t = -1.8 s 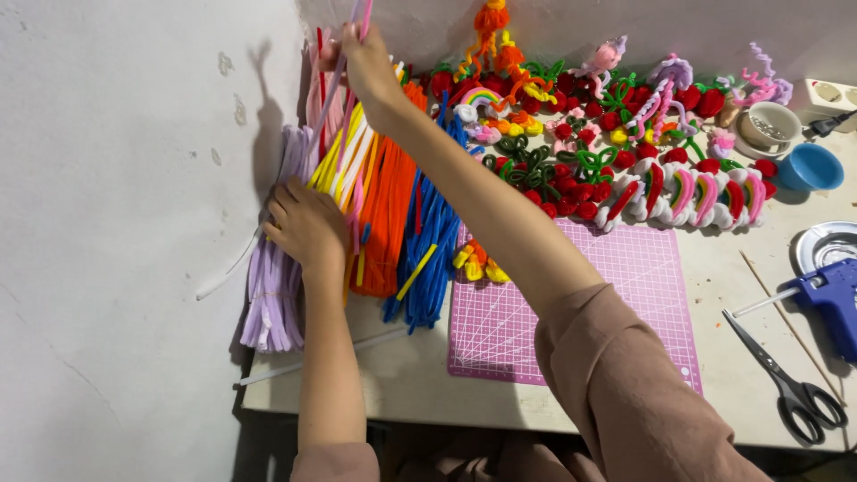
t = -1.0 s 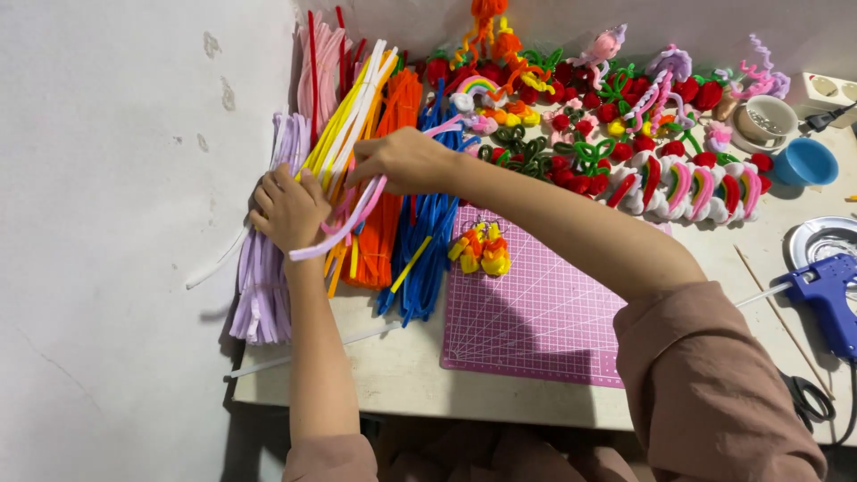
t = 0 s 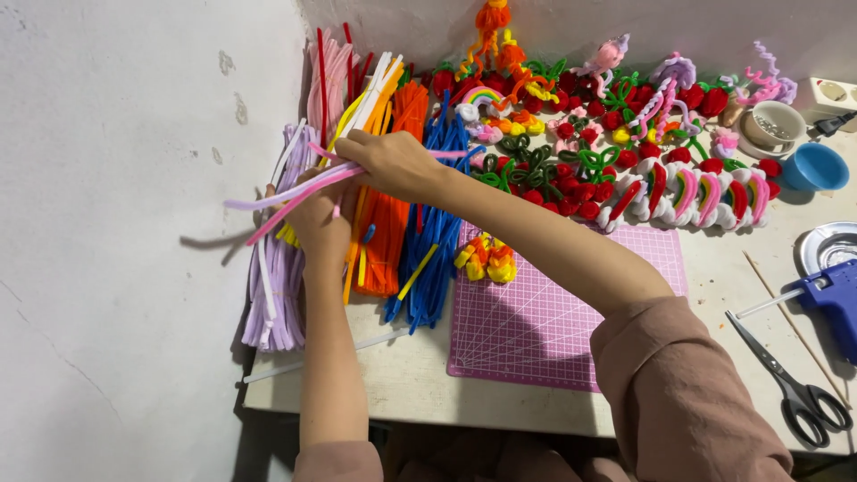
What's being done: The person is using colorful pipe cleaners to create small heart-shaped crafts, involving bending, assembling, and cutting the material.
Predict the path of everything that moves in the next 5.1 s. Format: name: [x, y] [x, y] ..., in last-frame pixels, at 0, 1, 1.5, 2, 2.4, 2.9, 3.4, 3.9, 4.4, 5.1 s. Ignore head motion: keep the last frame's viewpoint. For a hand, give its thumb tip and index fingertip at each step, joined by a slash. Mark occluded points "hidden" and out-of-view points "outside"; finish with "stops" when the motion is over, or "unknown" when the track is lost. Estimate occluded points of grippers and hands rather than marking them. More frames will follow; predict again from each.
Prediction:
lavender pipe cleaner: [341, 170] [630, 240] [785, 219] [637, 335] [628, 320] [653, 395] [662, 337] [657, 322] [622, 318] [642, 351]
pink pipe cleaner with bent tip: [328, 181] [624, 335] [574, 311] [612, 302] [618, 291] [621, 371] [651, 335] [639, 304] [603, 290] [620, 334]
pink pipe cleaner: [335, 175] [662, 180] [761, 248] [624, 290] [620, 305] [478, 269] [640, 326] [644, 346] [623, 348] [626, 355]
yellow, white and orange pipe cleaner bundle: [351, 134] [366, 162] stops
left hand: [357, 185]/[344, 178] [551, 281]/[542, 225] [594, 281]/[615, 285] [621, 253]/[631, 250] [633, 266]/[653, 280] [424, 229]/[446, 240] [643, 321]/[657, 300] [664, 314]/[673, 301] [596, 264]/[602, 249] [576, 238]/[590, 235]
right hand: [343, 172]/[339, 157] [621, 190]/[593, 200] [802, 210]/[721, 199] [616, 288]/[647, 231] [591, 317]/[612, 349] [681, 422]/[685, 452] [669, 356]/[652, 352] [642, 331]/[635, 320] [629, 351]/[603, 346] [639, 374]/[628, 382]

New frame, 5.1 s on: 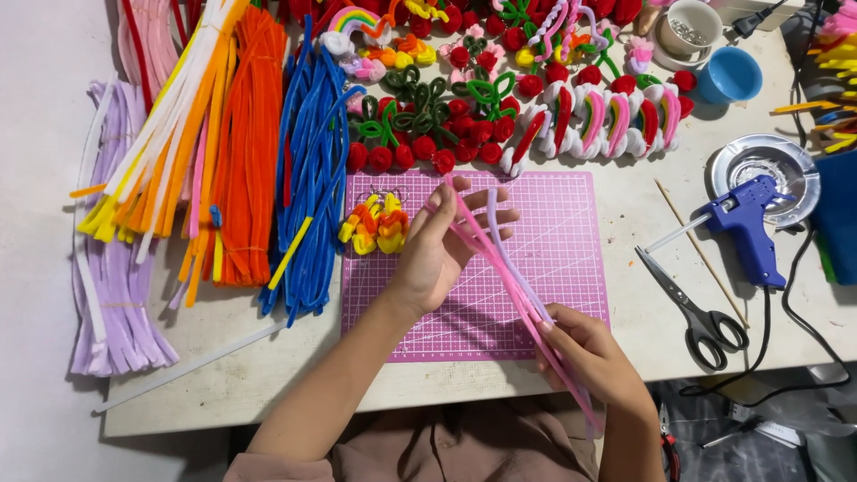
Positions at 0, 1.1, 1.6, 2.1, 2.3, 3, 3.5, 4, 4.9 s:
lavender pipe cleaner: [538, 308] [536, 307] [556, 317] [552, 310] [558, 307] [564, 313] [552, 311] [576, 296] [506, 298]
pink pipe cleaner with bent tip: [516, 292] [517, 293] [525, 314] [534, 304] [541, 304] [544, 310] [535, 308] [473, 330] [495, 331]
pink pipe cleaner: [522, 315] [524, 307] [534, 327] [545, 323] [550, 318] [551, 325] [549, 332] [505, 316] [496, 318]
left hand: [453, 190]/[471, 184] [473, 202]/[488, 180] [478, 201]/[513, 197] [479, 204]/[514, 191] [494, 239]/[516, 199] [491, 212]/[515, 204] [496, 214]/[525, 215] [489, 209]/[519, 205] [479, 217]/[496, 223]
right hand: [543, 328]/[533, 337] [547, 328]/[521, 337] [558, 327]/[531, 330] [548, 323]/[525, 327] [557, 314]/[532, 324] [561, 320]/[531, 326] [549, 319]/[523, 333] [570, 298]/[540, 301] [494, 301]/[481, 296]

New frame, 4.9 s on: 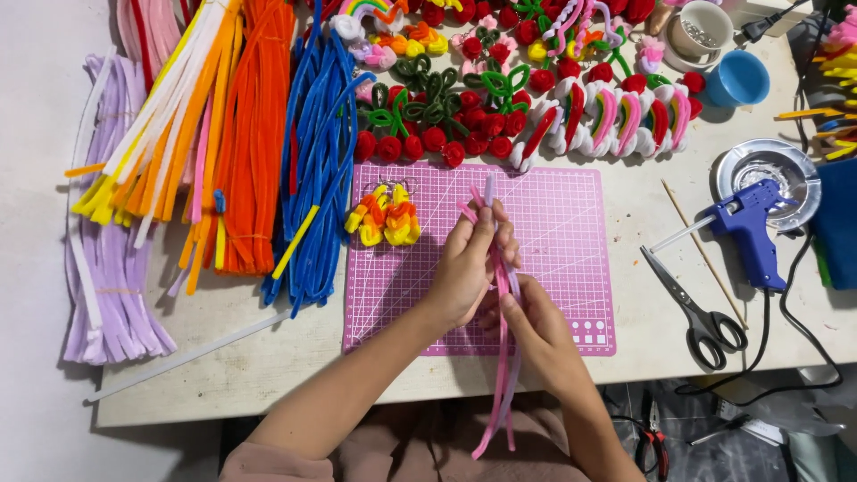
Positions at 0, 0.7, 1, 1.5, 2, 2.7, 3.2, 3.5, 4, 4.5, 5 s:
lavender pipe cleaner: [516, 295] [487, 284] [507, 296] [533, 345] [562, 350] [576, 347] [577, 343] [651, 291] [613, 256] stops
pink pipe cleaner with bent tip: [503, 328] [481, 292] [491, 305] [473, 347] [525, 365] [511, 355] [519, 357] [492, 319] [471, 328] [458, 314] [491, 254]
pink pipe cleaner: [505, 315] [485, 300] [493, 311] [500, 348] [529, 337] [535, 342] [534, 343] [550, 295] [530, 299] [560, 272] [550, 310]
left hand: [490, 212]/[508, 219] [422, 172]/[441, 141] [416, 171]/[455, 180] [484, 201]/[495, 234] [535, 232]/[538, 209] [530, 232]/[529, 223] [525, 229]/[523, 221] [491, 196]/[493, 191] [471, 185]/[471, 183] [431, 164]/[436, 158] [516, 219]/[545, 229]
right hand: [502, 297]/[489, 292] [506, 328]/[489, 349] [508, 326]/[500, 359] [487, 248]/[487, 229] [539, 236]/[514, 233] [537, 226]/[511, 235] [530, 238]/[508, 249] [620, 161]/[597, 164] [540, 134]/[543, 90] [577, 290]/[537, 309] [567, 317]/[529, 307]

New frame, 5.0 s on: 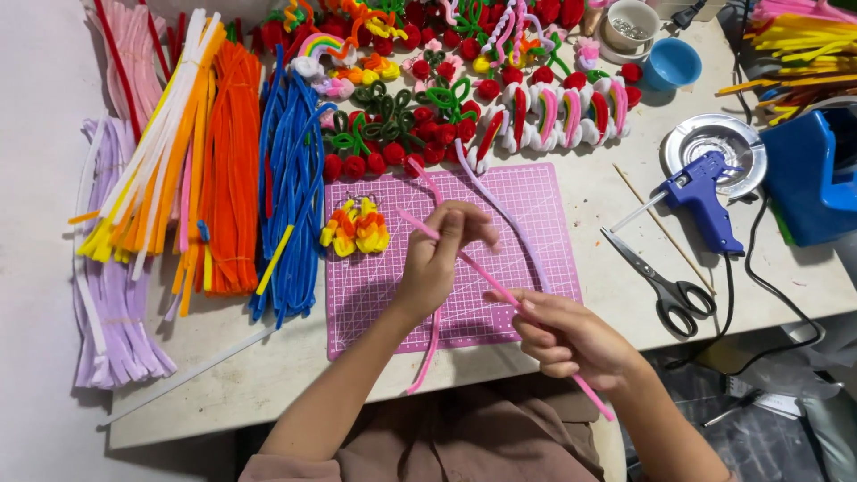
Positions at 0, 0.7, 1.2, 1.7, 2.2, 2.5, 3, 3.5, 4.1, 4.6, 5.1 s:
pink pipe cleaner: [506, 295] [499, 289] [492, 276] [489, 271] [500, 280] [505, 284] [511, 294] [502, 316] [495, 292] [550, 252] [471, 277]
left hand: [456, 213]/[487, 220] [442, 223]/[470, 232] [486, 241]/[519, 238] [486, 237]/[506, 249] [500, 248]/[509, 278] [501, 253]/[513, 277] [505, 269]/[507, 292] [505, 283]/[487, 306] [503, 269]/[517, 298] [513, 280]/[501, 305] [516, 285]/[522, 246]
right hand: [526, 301]/[494, 297] [585, 265]/[550, 263] [501, 256]/[489, 300] [497, 267]/[502, 281] [505, 233]/[501, 230] [509, 231]/[504, 230] [504, 237]/[503, 234] [503, 246]/[501, 243] [527, 237]/[524, 240] [615, 195]/[613, 196] [544, 292]/[539, 290]

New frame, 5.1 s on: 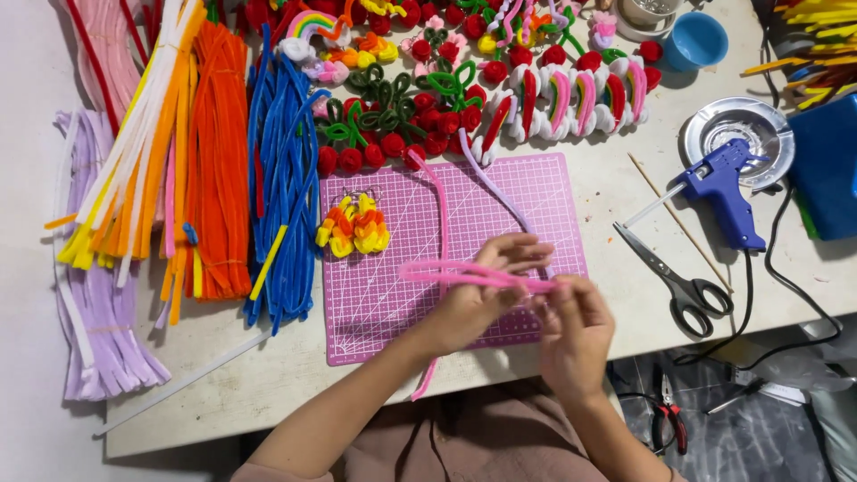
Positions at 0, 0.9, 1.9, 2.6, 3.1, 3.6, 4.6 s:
pink pipe cleaner: [482, 276] [482, 226] [534, 279] [535, 290] [532, 282] [487, 246] [500, 270]
short pink pipe cleaner piece: hidden hidden hidden hidden hidden [495, 259] [509, 284]
black-handled scissors: [676, 285] [678, 315] [568, 287] [565, 309] [570, 308] [648, 296] [648, 291]
left hand: [532, 289]/[537, 244] [483, 241]/[508, 245] [518, 290]/[524, 279] [514, 298]/[524, 295] [521, 293]/[525, 294] [495, 241]/[507, 242] [506, 259]/[514, 250]
right hand: [559, 292]/[553, 289] [677, 338]/[688, 305] [625, 347]/[555, 358] [611, 372]/[555, 372] [596, 341]/[568, 365] [662, 319]/[677, 310] [534, 342]/[529, 332]

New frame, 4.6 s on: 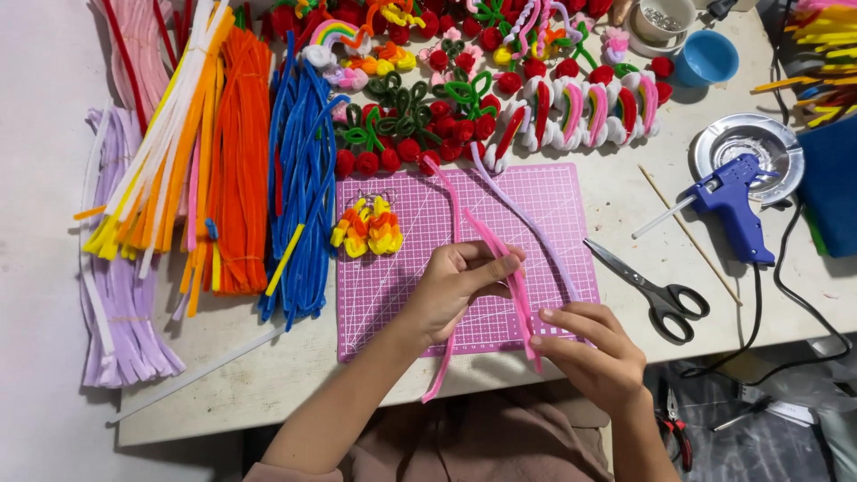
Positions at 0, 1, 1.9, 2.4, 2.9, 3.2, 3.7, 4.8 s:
pink pipe cleaner: [509, 274] [530, 289] [538, 261] [542, 276] [533, 278] [534, 259] [486, 235] [523, 250]
short pink pipe cleaner piece: [517, 288] hidden [463, 242] stops
black-handled scissors: [653, 293] [653, 293] [653, 293] [653, 293] [653, 293] [653, 293] [656, 294] [567, 328]
left hand: [515, 264]/[523, 256] [514, 310]/[528, 319] [525, 279]/[523, 264] [517, 290]/[522, 281] [501, 284]/[512, 278] [516, 287]/[497, 202] [492, 240]/[523, 233] [515, 267]/[538, 243]
right hand: [541, 347]/[536, 337] [530, 284]/[547, 269] [562, 270]/[568, 260] [568, 276]/[574, 266] [563, 288]/[572, 276] [560, 271]/[570, 264] [695, 325]/[698, 295] [615, 380]/[522, 388]

